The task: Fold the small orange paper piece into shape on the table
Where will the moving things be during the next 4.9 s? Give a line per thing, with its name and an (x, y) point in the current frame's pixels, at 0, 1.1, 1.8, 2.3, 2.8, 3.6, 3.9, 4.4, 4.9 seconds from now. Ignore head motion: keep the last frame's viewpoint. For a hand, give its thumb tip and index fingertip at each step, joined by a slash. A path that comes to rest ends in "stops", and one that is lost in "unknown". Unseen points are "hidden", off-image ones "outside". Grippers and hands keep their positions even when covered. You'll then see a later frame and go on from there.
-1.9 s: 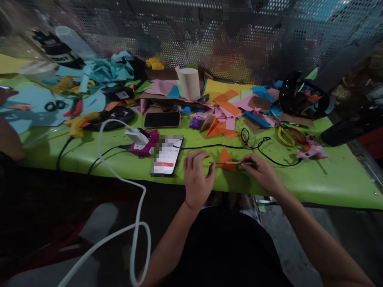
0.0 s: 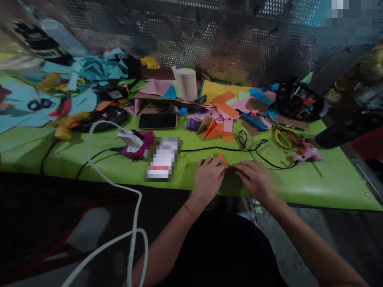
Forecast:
left hand: (225, 170)/(228, 169) (224, 178)/(230, 173) (223, 178)/(230, 172) (224, 182)/(231, 174) (223, 183)/(231, 172) (225, 170)/(228, 172) (227, 170)/(227, 171) (228, 172)/(231, 171) (229, 174)/(231, 173)
right hand: (238, 171)/(232, 167) (235, 172)/(235, 172) (235, 172)/(234, 172) (234, 173)/(234, 175) (234, 173)/(232, 173) (236, 169)/(235, 171) stops

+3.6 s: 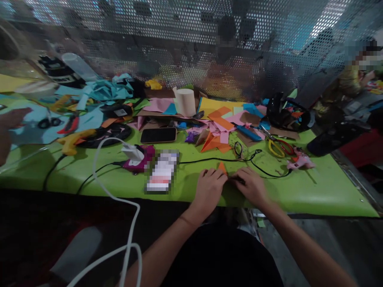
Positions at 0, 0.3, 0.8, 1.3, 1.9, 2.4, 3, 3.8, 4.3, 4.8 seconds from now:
left hand: (223, 180)/(226, 182) (225, 180)/(225, 182) (225, 182)/(228, 181) (226, 184)/(228, 184) (224, 191)/(229, 178) (224, 186)/(228, 175) (220, 180)/(224, 169) (220, 179)/(224, 167) (217, 187)/(223, 173) (220, 189)/(224, 174)
right hand: (234, 179)/(232, 181) (233, 179)/(233, 182) (233, 179)/(232, 179) (235, 181)/(234, 181) (232, 180)/(232, 180) (237, 180)/(231, 172) (234, 183)/(229, 174) (232, 176)/(226, 169) (231, 177)/(227, 177) (234, 183)/(227, 173)

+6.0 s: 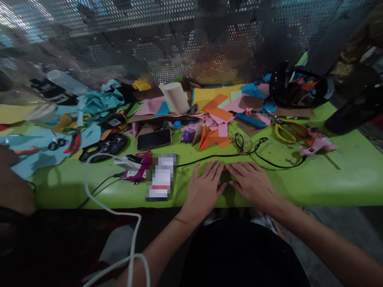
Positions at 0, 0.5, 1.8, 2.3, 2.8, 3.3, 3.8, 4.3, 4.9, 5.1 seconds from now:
folded orange paper piece: (225, 167) hidden hidden (225, 160) (220, 147) stops
folded orange paper piece: (207, 138) (207, 138) (207, 138) (207, 138) (207, 138) (207, 134) (192, 131) (229, 163) (233, 177) (226, 185)
left hand: (225, 184)/(224, 167) (227, 191)/(225, 171) (225, 188)/(223, 169) (220, 167)/(224, 150) (212, 145)/(219, 144) (205, 140)/(196, 136) (188, 140)/(186, 138) (214, 172)/(219, 166) (225, 182)/(225, 178) (221, 186)/(223, 186)
right hand: (231, 183)/(226, 169) (232, 187)/(225, 172) (232, 180)/(225, 169) (238, 168)/(237, 165) (243, 168)/(236, 163) (242, 169)/(234, 166) (239, 170)/(234, 161) (241, 166)/(235, 152) (236, 177)/(237, 170) (234, 179)/(236, 176)

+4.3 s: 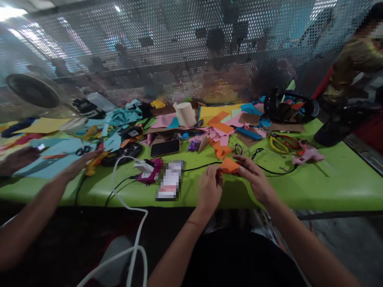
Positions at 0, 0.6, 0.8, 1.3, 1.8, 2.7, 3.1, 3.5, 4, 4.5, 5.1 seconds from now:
folded orange paper piece: (229, 166) (213, 183) (201, 190) (180, 177) (198, 173) (203, 170) (203, 169) (211, 172) (217, 179) (225, 176) (227, 173)
thin wooden stick: hidden hidden hidden (235, 176) (236, 171) (221, 179) (228, 168) (230, 165) (234, 165) (238, 163) (231, 172)
left hand: (217, 176)/(221, 170) (225, 182)/(226, 179) (222, 185)/(223, 184) (213, 184)/(218, 182) (225, 189)/(228, 184) (218, 194)/(222, 185) (216, 187)/(218, 180) (227, 184)/(223, 178) (214, 180)/(220, 170) (215, 177)/(218, 175) (214, 183)/(224, 180)
right hand: (238, 168)/(234, 158) (235, 179)/(236, 173) (233, 181)/(235, 179) (242, 178)/(240, 173) (250, 176)/(247, 174) (230, 179)/(228, 179) (235, 172)/(233, 172) (239, 171)/(237, 169) (242, 170)/(239, 169) (247, 170)/(243, 168) (241, 174)/(237, 174)

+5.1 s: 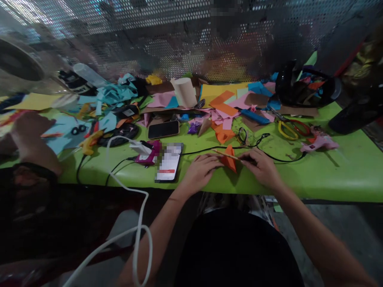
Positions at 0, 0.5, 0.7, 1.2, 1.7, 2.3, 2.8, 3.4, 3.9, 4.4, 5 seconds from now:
thin wooden stick: (232, 157) (236, 164) (237, 166) (235, 166) (234, 163) (234, 164) (234, 165) stops
left hand: (214, 168)/(224, 165) (219, 170)/(228, 161) (219, 169)/(228, 163) (221, 167)/(230, 164) (226, 170)/(229, 167) (225, 168)/(229, 166) (224, 171)/(230, 166) (225, 172)/(230, 166) (226, 172)/(229, 171) (226, 173)/(232, 168) (225, 180)/(231, 171)
right hand: (243, 160)/(239, 160) (239, 165)/(236, 165) (240, 168)/(236, 164) (235, 172)/(234, 172) (235, 164)/(235, 167) (234, 168)/(231, 163) (237, 170)/(233, 167) (238, 171)/(234, 167) (234, 173)/(231, 170) (237, 166)/(236, 167) (234, 171)/(234, 170)

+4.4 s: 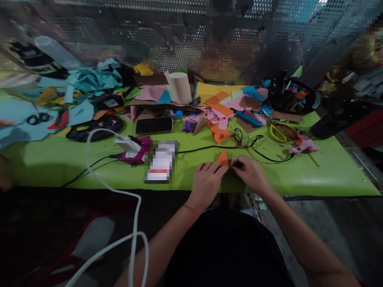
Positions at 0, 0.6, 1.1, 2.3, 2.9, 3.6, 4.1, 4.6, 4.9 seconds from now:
left hand: (223, 172)/(228, 168) (222, 180)/(227, 171) (224, 186)/(228, 172) (226, 178)/(228, 163) (223, 178)/(226, 164) (220, 170)/(223, 155) (220, 167)/(223, 152) (223, 166)/(224, 153) (221, 164)/(224, 150)
right hand: (233, 165)/(232, 167) (230, 170)/(230, 170) (230, 169)/(229, 171) (234, 174)/(228, 167) (235, 169)/(228, 162) (231, 165)/(226, 157) (229, 165)/(225, 154) (227, 164)/(226, 150) (228, 162)/(226, 150)

